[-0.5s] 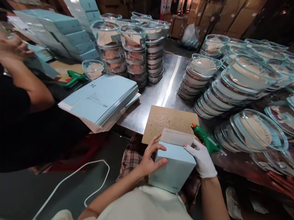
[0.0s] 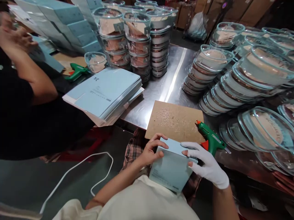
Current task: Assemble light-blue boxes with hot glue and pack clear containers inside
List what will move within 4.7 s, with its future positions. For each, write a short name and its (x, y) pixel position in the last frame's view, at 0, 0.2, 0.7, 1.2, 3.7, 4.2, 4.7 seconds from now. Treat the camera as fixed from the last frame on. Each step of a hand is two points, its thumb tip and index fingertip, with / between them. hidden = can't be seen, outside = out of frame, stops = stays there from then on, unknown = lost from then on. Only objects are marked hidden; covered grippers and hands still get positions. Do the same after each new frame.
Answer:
light-blue cardboard box: (172, 165) (171, 165) (170, 166) (177, 138) (197, 136) (172, 131) (170, 133)
clear lidded glass container: (214, 57) (214, 57) (214, 57) (214, 57) hidden (167, 134) hidden
left hand: (162, 155)/(166, 150) (162, 156)/(168, 151) (161, 167)/(165, 154) (142, 133)/(142, 125) (179, 161)/(175, 119) (162, 152)/(152, 128) (159, 149)/(157, 132)

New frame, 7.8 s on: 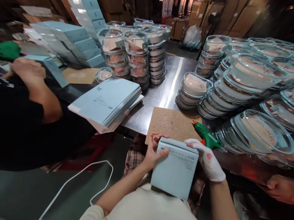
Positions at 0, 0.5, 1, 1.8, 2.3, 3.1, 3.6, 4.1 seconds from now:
light-blue cardboard box: (175, 167) (168, 168) (167, 163) (161, 89) (155, 86) (159, 90) stops
left hand: (168, 151)/(162, 136) (168, 153)/(166, 148) (162, 145)/(160, 140) (157, 87)/(151, 85) (158, 117)/(159, 115) (166, 105)/(165, 94) (108, 88)/(95, 84) (105, 90)/(89, 80)
right hand: (199, 152)/(186, 144) (185, 160)/(179, 152) (184, 150)/(184, 145) (215, 155)/(224, 147) unknown

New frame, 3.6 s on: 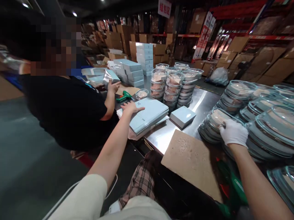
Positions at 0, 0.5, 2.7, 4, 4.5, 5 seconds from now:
light-blue cardboard box: (146, 113) (145, 114) (194, 203) (190, 196) (190, 193) (188, 193)
left hand: (145, 107)/(137, 102) (143, 108)/(135, 99) outside/(183, 190) (193, 197)/(189, 185) (185, 192)/(183, 180) (181, 188)/(179, 177)
right hand: (217, 121)/(221, 125) (216, 164)/(230, 151) (211, 207)/(228, 204) unknown

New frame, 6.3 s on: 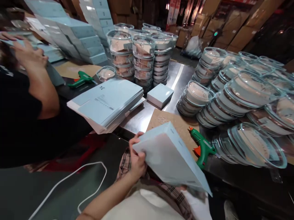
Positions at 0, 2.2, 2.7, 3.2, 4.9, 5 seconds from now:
light-blue cardboard box: (171, 156) (190, 153) (179, 149) (177, 149) (171, 162) (173, 163)
green hot glue gun: (202, 145) (202, 145) (202, 145) (202, 145) (211, 160) (206, 146)
clear lidded glass container: (198, 94) hidden (181, 151) hidden hidden hidden
left hand: (136, 151)/(136, 142) (182, 178)/(172, 136) (164, 175)/(167, 151) (163, 172)/(165, 148) (169, 159)/(166, 150) (170, 159)/(166, 149)

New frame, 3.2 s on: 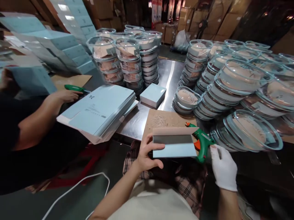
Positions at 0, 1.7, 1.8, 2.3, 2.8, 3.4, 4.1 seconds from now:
light-blue cardboard box: (174, 145) (171, 159) (172, 160) (175, 168) (168, 171) (157, 139) hidden
green hot glue gun: (203, 141) (210, 151) (204, 138) (202, 137) stops
left hand: (162, 171)/(162, 147) (168, 156)/(165, 148) (168, 157)/(165, 147) (169, 158)/(164, 147) (165, 157)/(162, 151) (138, 120)/(133, 111) (90, 97)/(77, 91)
right hand: (208, 143)/(206, 145) (198, 154)/(198, 153) (201, 141)/(194, 143) (188, 142)/(182, 140) (182, 160)/(175, 154) (169, 142)/(176, 127) unknown

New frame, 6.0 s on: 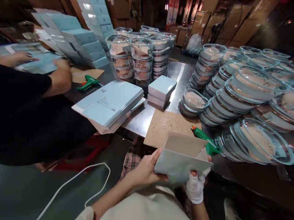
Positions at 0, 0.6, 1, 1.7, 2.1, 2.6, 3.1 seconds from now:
light-blue cardboard box: (183, 161) (175, 163) (165, 159) (170, 162) (169, 159) (170, 164) (170, 172)
left hand: (168, 181)/(165, 148) (166, 176)/(163, 161) (160, 159)/(158, 151) (172, 158)/(168, 150) (171, 159)/(166, 150) (164, 157)/(160, 149) (161, 157)/(157, 141)
right hand: (189, 166)/(190, 151) (200, 158)/(205, 151) (207, 150)/(208, 153) unknown

